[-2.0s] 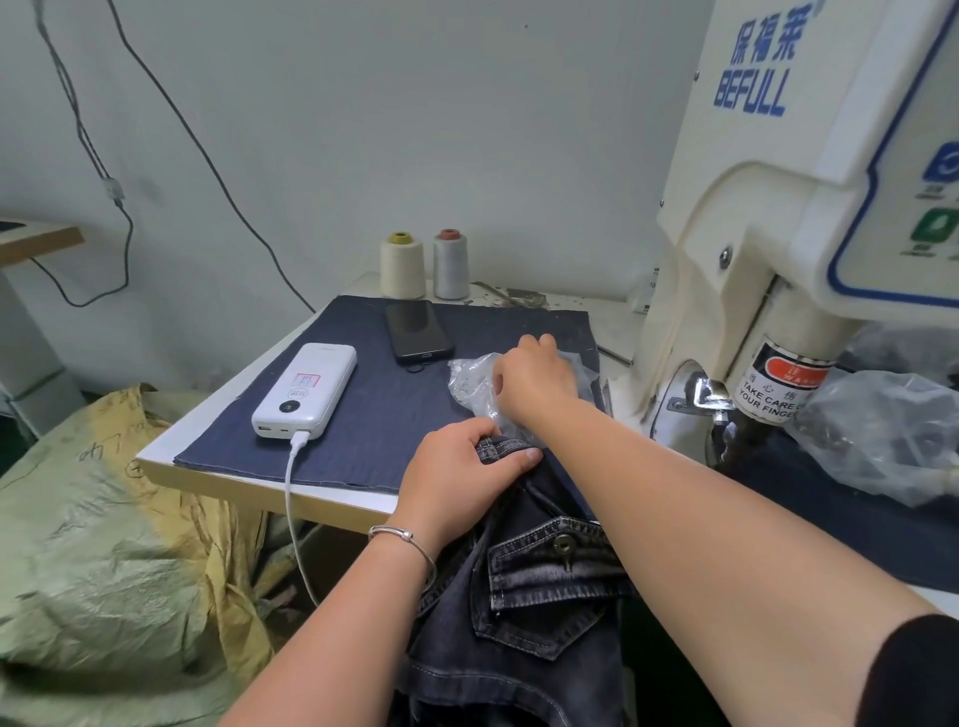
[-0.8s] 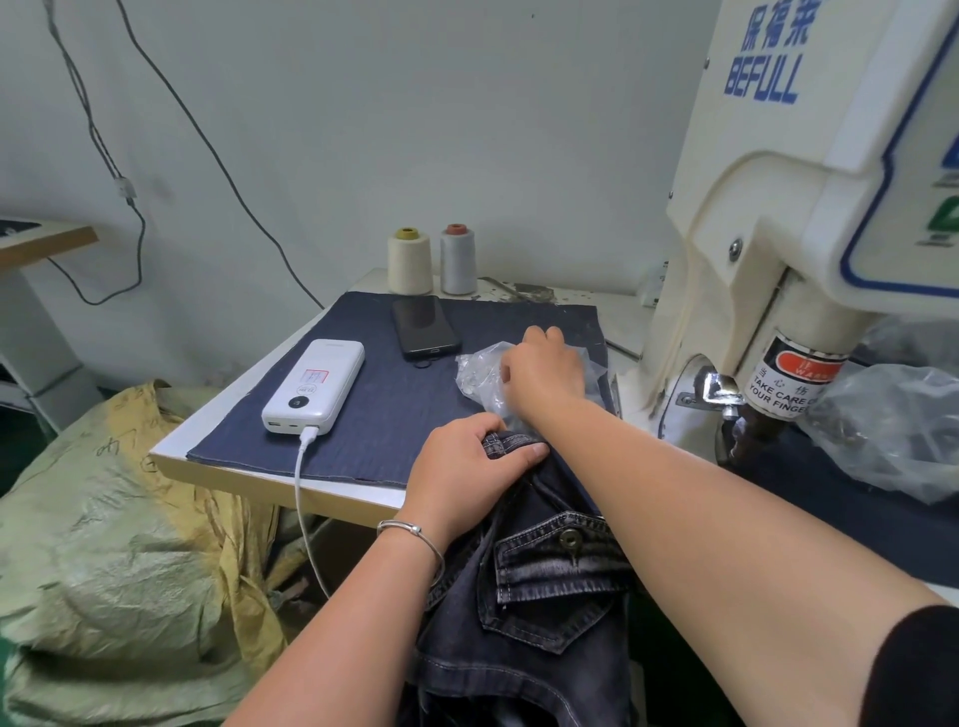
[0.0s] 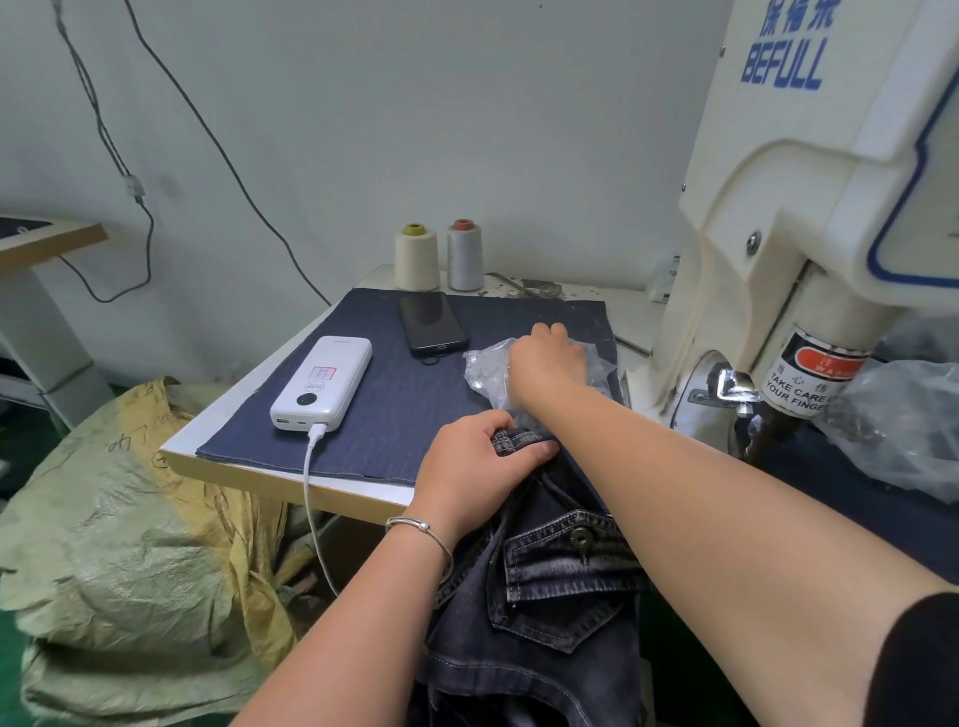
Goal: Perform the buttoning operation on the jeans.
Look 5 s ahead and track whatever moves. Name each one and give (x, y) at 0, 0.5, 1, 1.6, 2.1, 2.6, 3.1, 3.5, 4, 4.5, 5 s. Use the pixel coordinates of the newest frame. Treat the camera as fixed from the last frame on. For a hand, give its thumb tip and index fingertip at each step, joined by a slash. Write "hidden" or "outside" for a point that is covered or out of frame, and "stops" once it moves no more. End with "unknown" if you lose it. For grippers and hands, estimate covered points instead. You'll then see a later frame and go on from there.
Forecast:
dark denim shorts: (532, 585) (532, 586) (531, 589) (527, 597) (523, 610) (534, 628) (521, 634) (538, 644) (520, 632) (522, 643) (531, 621)
left hand: (551, 438)/(526, 450) (551, 439)/(521, 451) (549, 439)/(521, 454) (556, 442)/(519, 452) (558, 444)/(520, 456) (560, 455)/(523, 466) (556, 444)/(556, 454) (565, 448)/(551, 456) (557, 446)/(551, 456) (554, 447)/(555, 456) (562, 455)/(535, 460)
right hand: (523, 368)/(523, 344) (513, 364)/(513, 350) (530, 365)/(525, 352) (880, 555)/(861, 565) (872, 506)/(882, 519) (864, 516)/(872, 527) (868, 506)/(889, 519) (581, 643)/(578, 561) (574, 616)/(566, 565) (595, 618)/(586, 597) (869, 707)/(840, 679)

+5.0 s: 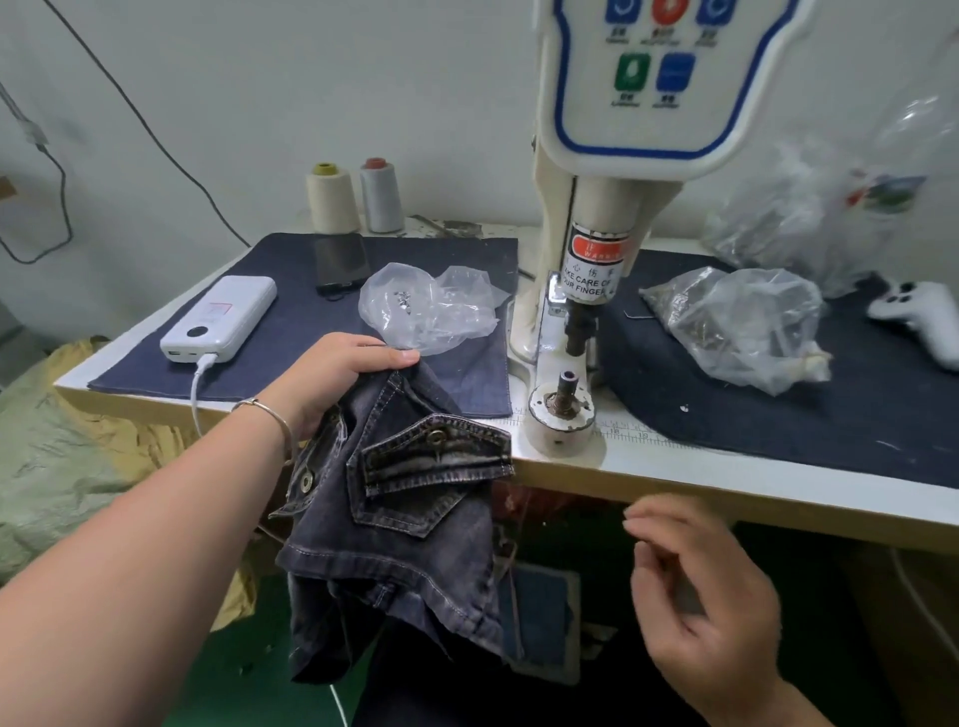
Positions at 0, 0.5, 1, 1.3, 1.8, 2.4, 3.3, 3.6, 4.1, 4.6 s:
dark denim shorts: (397, 510) (398, 514) (396, 515) (397, 515) (398, 515) (398, 513) (401, 516) (400, 516) (400, 517) (384, 562)
small silver rivet: (683, 408) (683, 408) (683, 408) (683, 408) hidden hidden (573, 364) (570, 364) (571, 363) (574, 376)
left hand: (423, 364)/(411, 375) (420, 362)/(418, 370) (422, 366)/(415, 371) (418, 360)/(414, 371) (418, 362)/(416, 373) (418, 360)/(415, 371) (421, 360)/(417, 370) (421, 366)/(416, 371) (416, 360)/(415, 370) (464, 427)/(435, 443)
right hand: (635, 539)/(619, 521) (799, 393)/(792, 374) (742, 399)/(740, 395) (738, 399)/(742, 398) (670, 406)/(676, 395) (678, 403)/(683, 400) (571, 362)/(573, 363) (565, 364)/(572, 363) (570, 358)/(571, 361) (630, 436)/(637, 461)

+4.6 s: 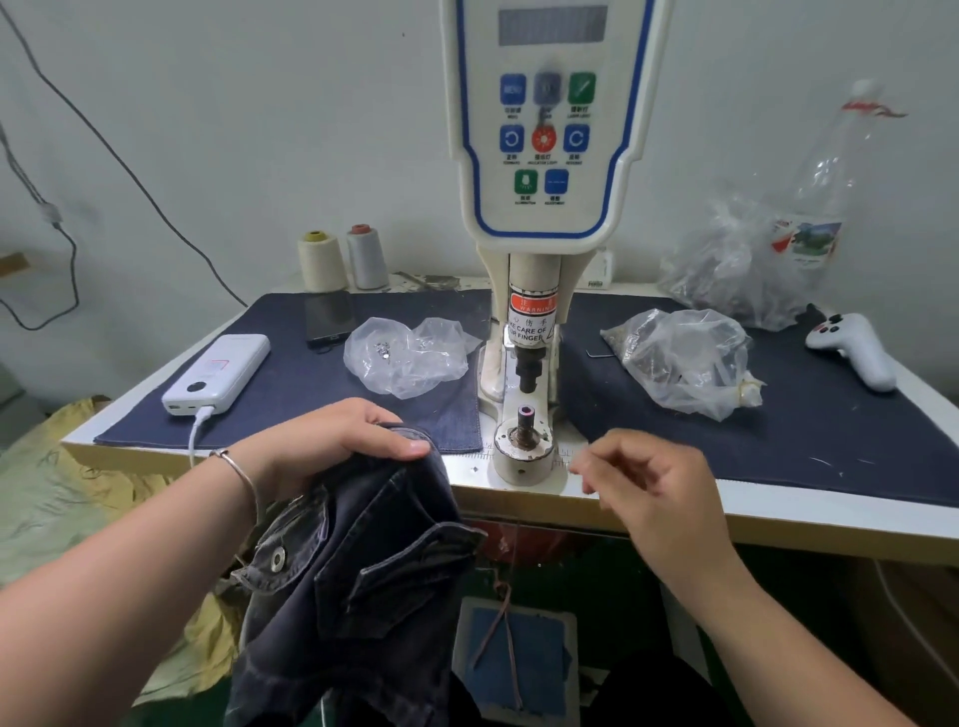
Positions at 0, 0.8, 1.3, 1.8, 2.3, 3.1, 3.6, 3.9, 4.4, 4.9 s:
dark denim shorts: (360, 585) (525, 639) (545, 608) (571, 604) (568, 539) (562, 527) (555, 533) stops
left hand: (428, 458)/(408, 476) (492, 591)/(503, 560) (533, 533)/(534, 518) (516, 537)/(515, 544) (478, 410)/(488, 439) (488, 399)/(477, 431) (478, 413)/(479, 403) stops
right hand: (571, 459)/(574, 480) (651, 648)/(549, 584) (589, 571)/(614, 573) (694, 586)/(619, 570) (584, 415)/(602, 419) (578, 406)/(590, 431) (592, 402)/(579, 406) (594, 402)/(590, 409) stops

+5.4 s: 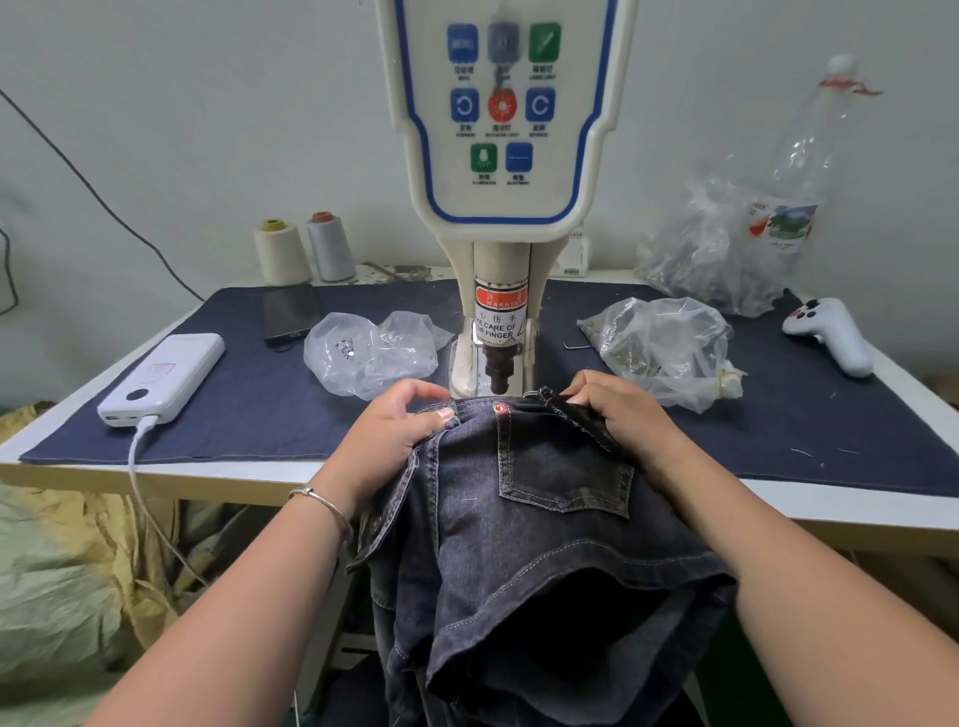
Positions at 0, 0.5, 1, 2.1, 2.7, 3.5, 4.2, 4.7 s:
dark denim shorts: (533, 544) (523, 547) (518, 537) (524, 665) (496, 658) (467, 583) (396, 543) (381, 551)
left hand: (448, 412)/(452, 398) (444, 409)/(445, 409) (433, 369)/(442, 347) (473, 629)/(483, 528) (461, 659)/(512, 575) (419, 500)/(458, 454) (381, 472)/(404, 447) (343, 489)/(367, 483)
right hand: (572, 400)/(569, 407) (552, 389)/(556, 388) (573, 368)/(566, 351) (451, 542)/(485, 514) (583, 661)/(526, 516) (548, 455)/(542, 419) (641, 373)/(655, 373) (667, 368)/(666, 358)

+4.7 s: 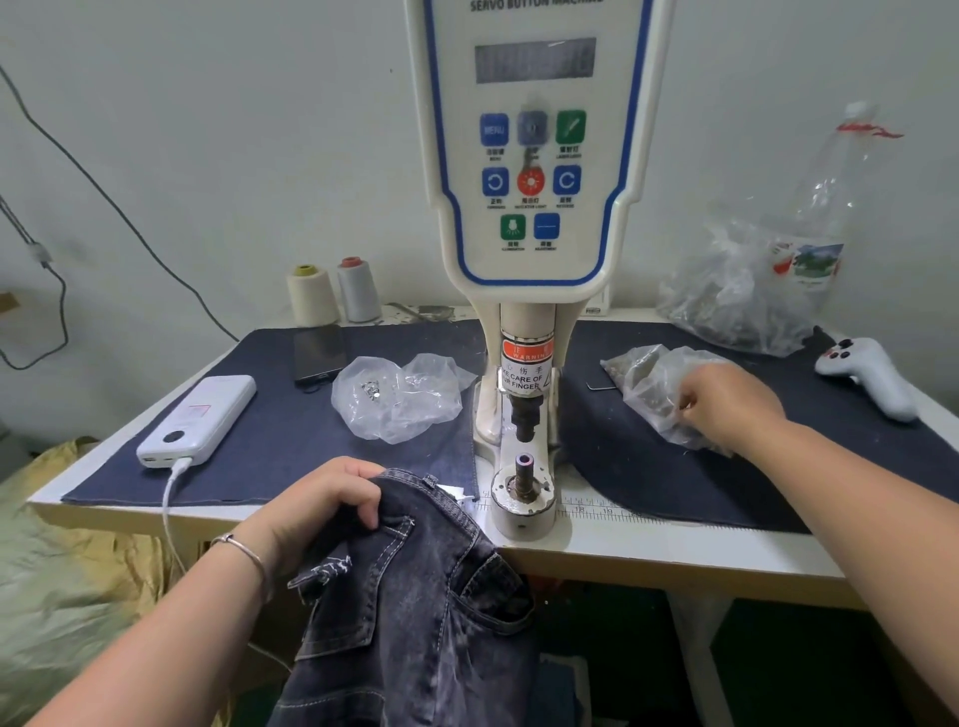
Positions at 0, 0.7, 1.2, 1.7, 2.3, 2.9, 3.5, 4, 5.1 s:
dark denim shorts: (405, 603) (409, 601) (409, 611) (408, 614) (408, 612) (409, 612) (397, 598) (394, 593) (386, 596)
small metal rivet cap: hidden hidden (557, 425) (535, 440) (540, 438) hidden hidden hidden hidden
right hand: (695, 412)/(694, 401) (712, 388)/(706, 394) (551, 431)/(553, 439) (522, 449)/(528, 454) (527, 446)/(529, 452) (546, 455)/(518, 451) (390, 404)/(387, 372) (391, 385)/(393, 367) (396, 385)/(394, 366)

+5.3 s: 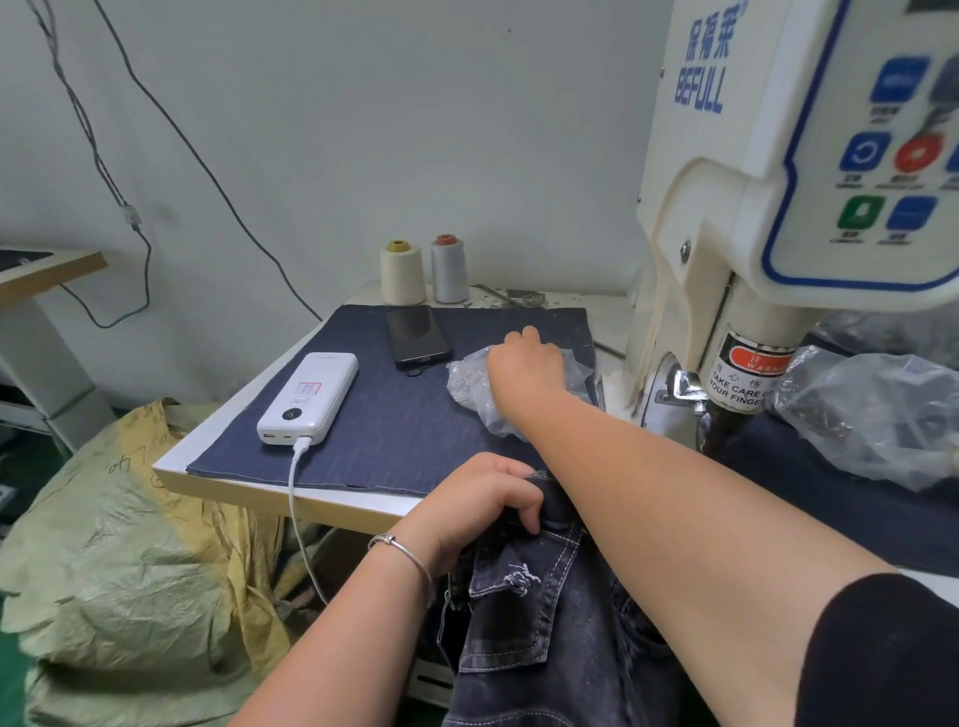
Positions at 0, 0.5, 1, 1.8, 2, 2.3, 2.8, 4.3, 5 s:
dark denim shorts: (547, 615) (549, 615) (549, 615) (574, 630) (569, 631) (570, 632) (567, 632) (561, 634) (596, 676)
small silver rivet: hidden hidden hidden hidden hidden (821, 508) (822, 509) (714, 471) (726, 487)
left hand: (537, 532)/(532, 526) (531, 530)/(531, 526) (531, 528)/(541, 518) (537, 543)/(544, 525) (527, 538)/(541, 526) (533, 542)/(543, 522) (528, 542)/(531, 526) (532, 537)/(525, 527) (569, 590)/(561, 571)
right hand: (511, 376)/(503, 357) (511, 374)/(504, 360) (504, 369)/(496, 348) (882, 504)/(874, 505) (830, 493)/(815, 502) (843, 510)/(822, 478) (820, 502)/(825, 507) (690, 469)/(711, 473) (806, 550)/(798, 545)

